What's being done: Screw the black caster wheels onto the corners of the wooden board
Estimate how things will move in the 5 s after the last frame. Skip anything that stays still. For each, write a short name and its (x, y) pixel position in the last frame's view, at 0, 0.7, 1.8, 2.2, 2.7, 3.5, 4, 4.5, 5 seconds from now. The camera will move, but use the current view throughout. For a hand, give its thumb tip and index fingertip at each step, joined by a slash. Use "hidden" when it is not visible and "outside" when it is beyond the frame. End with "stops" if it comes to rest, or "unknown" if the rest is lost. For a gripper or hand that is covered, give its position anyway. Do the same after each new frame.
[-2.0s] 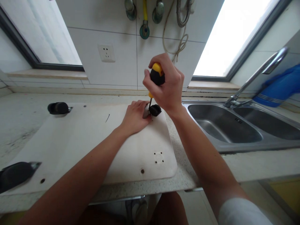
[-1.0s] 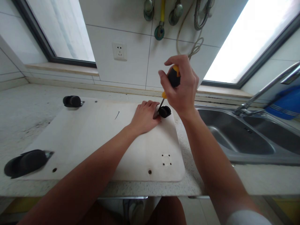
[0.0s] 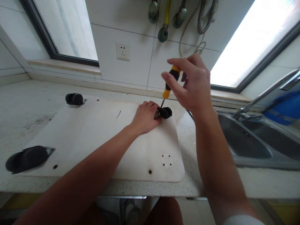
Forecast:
right hand: (166, 72)/(167, 66) (167, 73)/(166, 67) (169, 74)/(167, 65) (171, 72)/(169, 65) (170, 74)/(168, 68) (172, 78)/(165, 61) (166, 75)/(162, 67) (171, 70)/(172, 67) (172, 67)/(173, 69)

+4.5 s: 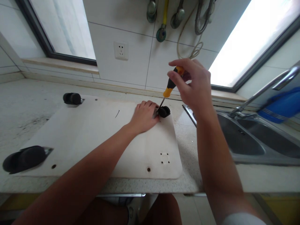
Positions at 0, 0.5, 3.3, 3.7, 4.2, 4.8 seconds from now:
yellow and black screwdriver: (169, 89) (171, 89) outside outside outside outside
left hand: (157, 116)/(158, 108) (159, 118)/(159, 109) (66, 117)/(83, 112) unknown
right hand: (169, 71)/(169, 68) (169, 68)/(170, 70) outside unknown

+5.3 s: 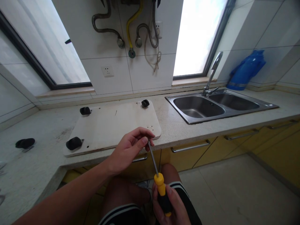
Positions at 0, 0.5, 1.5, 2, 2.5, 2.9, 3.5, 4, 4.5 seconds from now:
yellow and black screwdriver: (159, 181) (172, 159) (142, 78) (137, 89) (137, 89) (140, 90) stops
small metal screw: (148, 139) (164, 126) hidden hidden hidden hidden hidden hidden hidden
left hand: (150, 136)/(154, 137) (148, 99)/(149, 97) (138, 104)/(144, 99) (137, 108)/(143, 101) stops
right hand: (168, 185)/(155, 192) (180, 164)/(172, 162) (135, 66)/(141, 64) (129, 83)/(133, 81) (131, 84)/(133, 81) (136, 84)/(133, 82) (133, 82)/(131, 79) (133, 83)/(134, 78) (134, 85)/(131, 83)

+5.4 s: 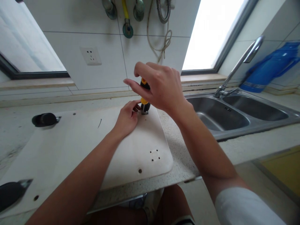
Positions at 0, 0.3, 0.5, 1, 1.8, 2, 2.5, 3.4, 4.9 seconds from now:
yellow and black screwdriver: (144, 95) (147, 91) (142, 94) (138, 97) (139, 92) (141, 91) (149, 90) (150, 89) (153, 85)
left hand: (133, 114)/(143, 103) (133, 113)/(144, 102) (133, 114)/(144, 105) (134, 113)/(140, 110) (133, 115)/(141, 109) (133, 114)/(143, 105) (133, 114)/(144, 102) (135, 114)/(145, 100) (136, 115)/(144, 98)
right hand: (128, 81)/(134, 77) (137, 84)/(132, 69) (129, 84)/(132, 78) (126, 95)/(130, 89) (125, 91)/(131, 83) (129, 82)/(136, 79) (138, 81)/(143, 78) (138, 77)/(147, 76) (143, 77)/(150, 74)

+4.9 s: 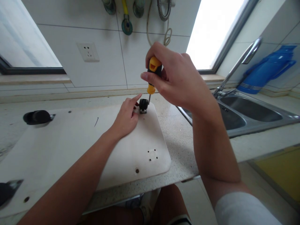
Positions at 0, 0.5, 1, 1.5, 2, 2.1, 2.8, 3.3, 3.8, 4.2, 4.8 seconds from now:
yellow and black screwdriver: (152, 83) (149, 89) (151, 88) (156, 87) (151, 90) (150, 90) (172, 113) (179, 137) (175, 140) stops
left hand: (134, 114)/(143, 96) (132, 113)/(139, 102) (133, 112)/(139, 102) (133, 112)/(139, 102) (133, 113)/(139, 102) (133, 113)/(139, 102) (140, 111)/(140, 97) (145, 111)/(141, 101) (144, 109)/(138, 98) outside (26, 151)/(41, 146)
right hand: (142, 75)/(149, 71) (136, 82)/(145, 77) (139, 78)/(149, 75) (145, 67)/(161, 71) (140, 72)/(151, 75) (140, 79)/(147, 76) (178, 95)/(183, 103) (180, 142)/(183, 137) (177, 146)/(179, 144) stops

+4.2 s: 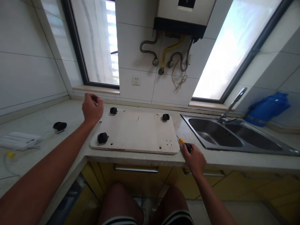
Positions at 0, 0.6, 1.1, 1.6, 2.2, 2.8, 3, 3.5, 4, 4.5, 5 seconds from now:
black caster wheel: (60, 127) (60, 127) (64, 124) (152, 127) (166, 138) (171, 138) (169, 139) (167, 142) (166, 141) stops
left hand: (102, 101)/(100, 99) (102, 127)/(105, 127) (77, 120)/(66, 123) (157, 133)/(155, 123) (173, 144)/(170, 135) (173, 143)/(177, 137) (170, 143)/(174, 140) (170, 146)/(173, 142) (170, 145)/(171, 141) (168, 145)/(169, 141) (167, 145)/(168, 141)

